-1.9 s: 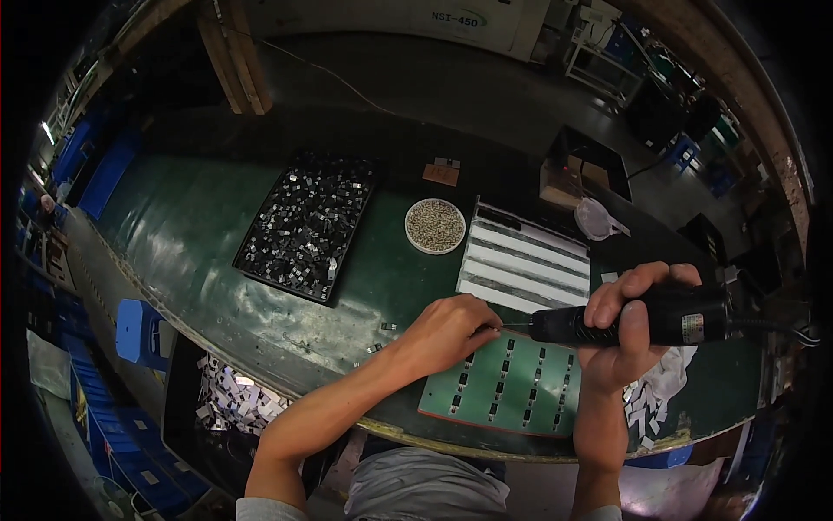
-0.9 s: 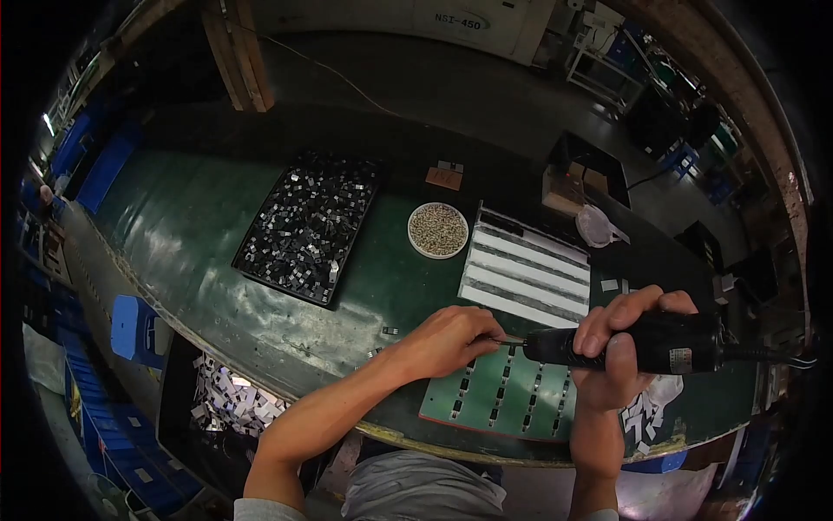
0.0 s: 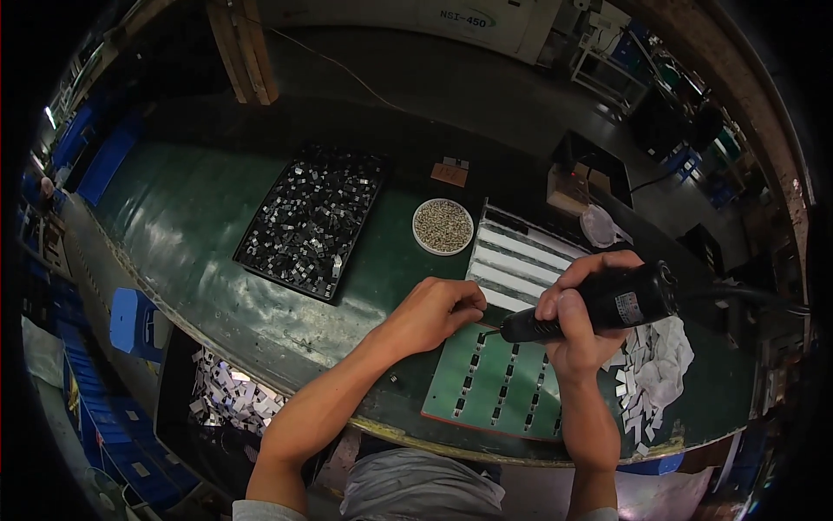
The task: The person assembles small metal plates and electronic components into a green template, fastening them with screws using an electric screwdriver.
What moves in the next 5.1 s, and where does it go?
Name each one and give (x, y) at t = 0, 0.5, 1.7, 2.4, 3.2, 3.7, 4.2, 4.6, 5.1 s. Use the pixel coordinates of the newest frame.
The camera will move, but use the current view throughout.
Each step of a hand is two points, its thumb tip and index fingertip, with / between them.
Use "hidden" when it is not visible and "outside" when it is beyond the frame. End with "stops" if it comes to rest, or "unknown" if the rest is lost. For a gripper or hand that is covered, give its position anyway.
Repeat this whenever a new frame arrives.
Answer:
black electric screwdriver: (596, 306) (575, 285) (610, 310) (574, 319) (622, 333) (622, 331) (616, 312) (613, 304) (616, 303)
left hand: (476, 314)/(477, 306) (479, 315)/(485, 307) (482, 329)/(493, 313) (483, 334)/(485, 322) (483, 336)/(499, 322) (485, 340)/(501, 327) (489, 330)/(500, 318) (492, 336)/(495, 327) (493, 337)/(496, 328)
right hand: (559, 294)/(610, 251) (526, 277)/(567, 235) (596, 290)/(643, 246) (520, 315)/(568, 270) (619, 323)/(662, 274) (615, 322)/(666, 277) (588, 297)/(635, 255) (586, 291)/(624, 247) (590, 288)/(628, 249)

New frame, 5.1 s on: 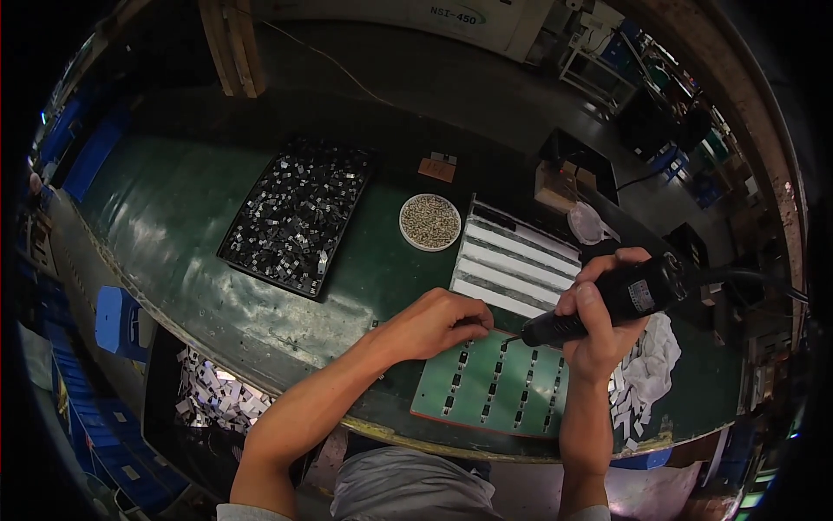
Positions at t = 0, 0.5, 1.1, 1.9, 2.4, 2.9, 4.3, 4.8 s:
black electric screwdriver: (609, 301) (607, 301) (607, 301) (620, 329) (617, 334) (603, 335) (626, 350) (629, 345)
left hand: (482, 334)/(485, 325) (483, 334)/(486, 325) (482, 334)/(485, 322) (491, 353)/(499, 335) (489, 360)/(509, 336) (488, 345)/(501, 328) (437, 212)/(438, 206) (439, 216)/(441, 208)
right hand: (583, 286)/(621, 247) (579, 285)/(617, 246) (582, 283)/(619, 245) (602, 316)/(644, 279) (599, 321)/(644, 280) (570, 325)/(611, 288) (593, 340)/(646, 303) (603, 335)/(651, 299)

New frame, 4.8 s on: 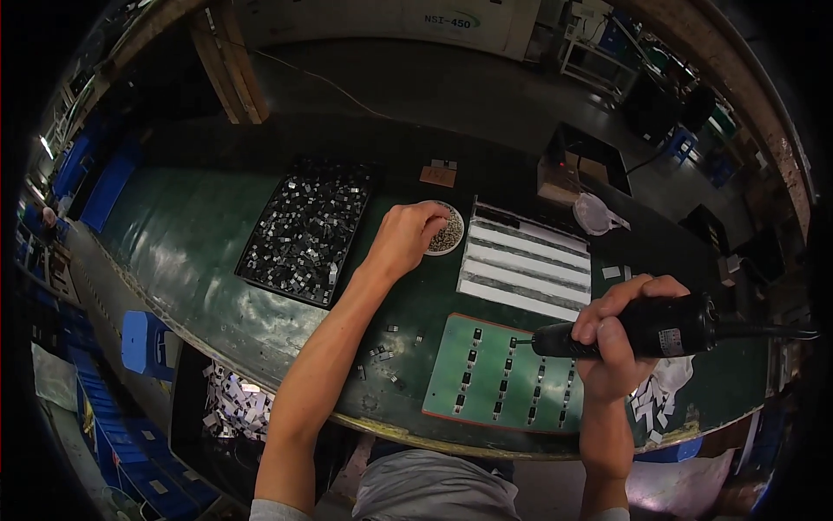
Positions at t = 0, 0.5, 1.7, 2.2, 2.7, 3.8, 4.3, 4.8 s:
black electric screwdriver: (629, 331) (649, 339) (605, 350) (599, 371) (612, 364) (583, 343) (560, 351) (558, 372)
left hand: (442, 221)/(444, 214) (506, 339)/(509, 327) (497, 332)/(506, 322) (497, 334)/(504, 325) (498, 346)/(505, 333) (481, 325)/(491, 313) (485, 327)/(499, 315) (483, 328)/(498, 314)
right hand: (601, 322)/(648, 281) (647, 330)/(690, 281) (553, 350)/(612, 297) (543, 380)/(601, 336) (578, 377)/(638, 321) (540, 347)/(603, 288) (496, 362)/(550, 309) (501, 384)/(561, 332)

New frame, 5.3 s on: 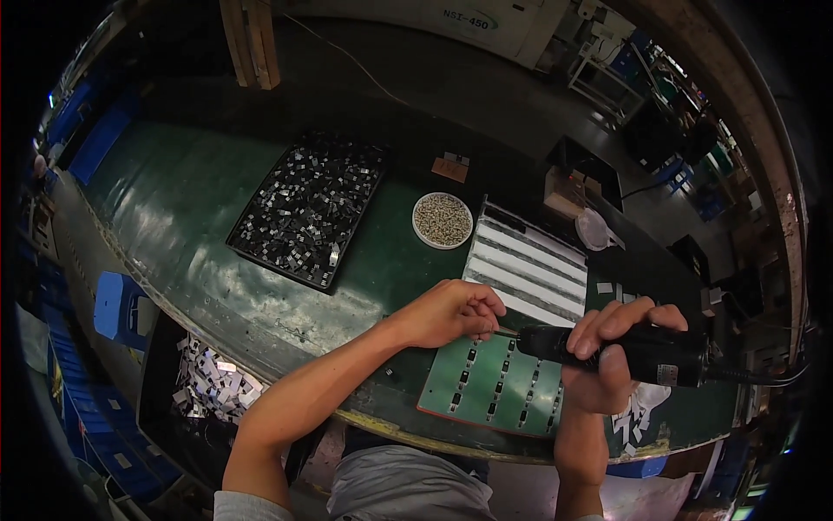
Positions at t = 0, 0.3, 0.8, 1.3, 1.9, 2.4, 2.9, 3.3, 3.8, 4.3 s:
black electric screwdriver: (618, 353) (614, 353) (617, 356) (614, 355) (570, 390) (554, 417) (630, 361) (629, 358) (619, 390) (597, 421)
left hand: (487, 325)/(499, 315) (487, 325)/(499, 317) (484, 332)/(499, 325) (483, 334)/(500, 327) (485, 329)/(507, 313) (490, 347)/(509, 329) (492, 353)/(513, 333) (493, 357)/(515, 336) (483, 372)/(507, 347) (480, 367)/(499, 345)
right hand: (611, 354)/(659, 301) (607, 356)/(658, 304) (611, 358)/(661, 309) (607, 356)/(656, 305) (518, 413)/(572, 348) (480, 432)/(535, 387) (629, 353)/(675, 311) (629, 349)/(667, 306) (592, 391)/(644, 345) (534, 434)/(602, 390)

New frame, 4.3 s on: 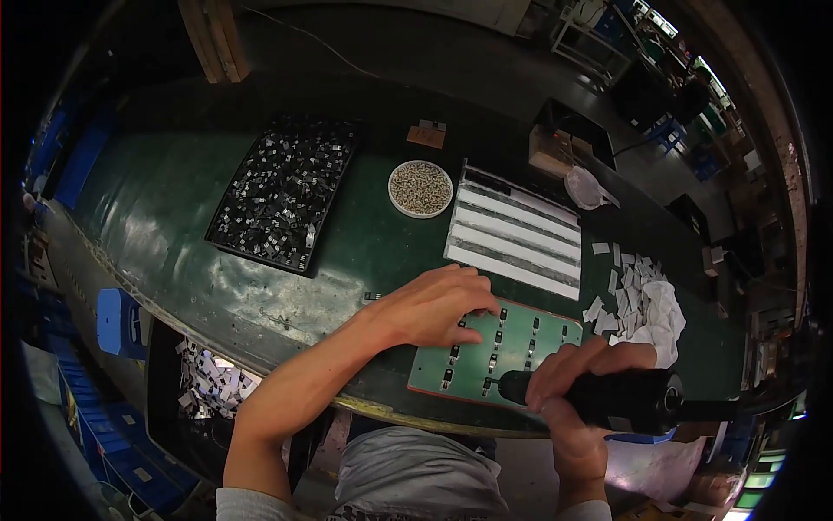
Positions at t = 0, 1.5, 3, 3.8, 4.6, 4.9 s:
black electric screwdriver: (599, 396) (660, 390) (683, 349) stops
left hand: (474, 340)/(491, 315) (418, 181)/(421, 177) (528, 314)/(535, 305) (529, 321)/(539, 312) (527, 324)/(537, 315) (525, 331)/(534, 321)
right hand: (530, 413)/(601, 361) (628, 397)/(673, 361) (691, 347)/(721, 312) (686, 353)/(720, 316) (678, 346)/(711, 308) (685, 349)/(719, 310)

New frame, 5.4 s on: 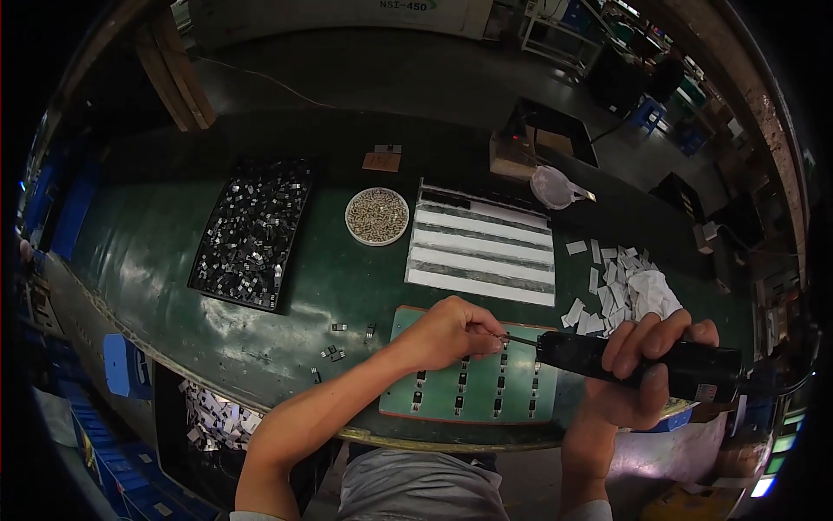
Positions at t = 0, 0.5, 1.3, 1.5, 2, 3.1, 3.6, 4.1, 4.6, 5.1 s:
black electric screwdriver: (644, 363) (643, 361) (616, 306) (610, 301) (609, 314) (618, 335) (609, 333) (623, 380) (623, 377) (627, 375)
right hand: (658, 372)/(703, 321) (655, 368)/(698, 314) (584, 296)/(626, 255) (571, 291)/(613, 250) (559, 305)/(613, 269) (574, 332)/(632, 281) (552, 334)/(606, 292) (615, 391)/(664, 342) (621, 390)/(671, 339) (630, 388)/(674, 337)

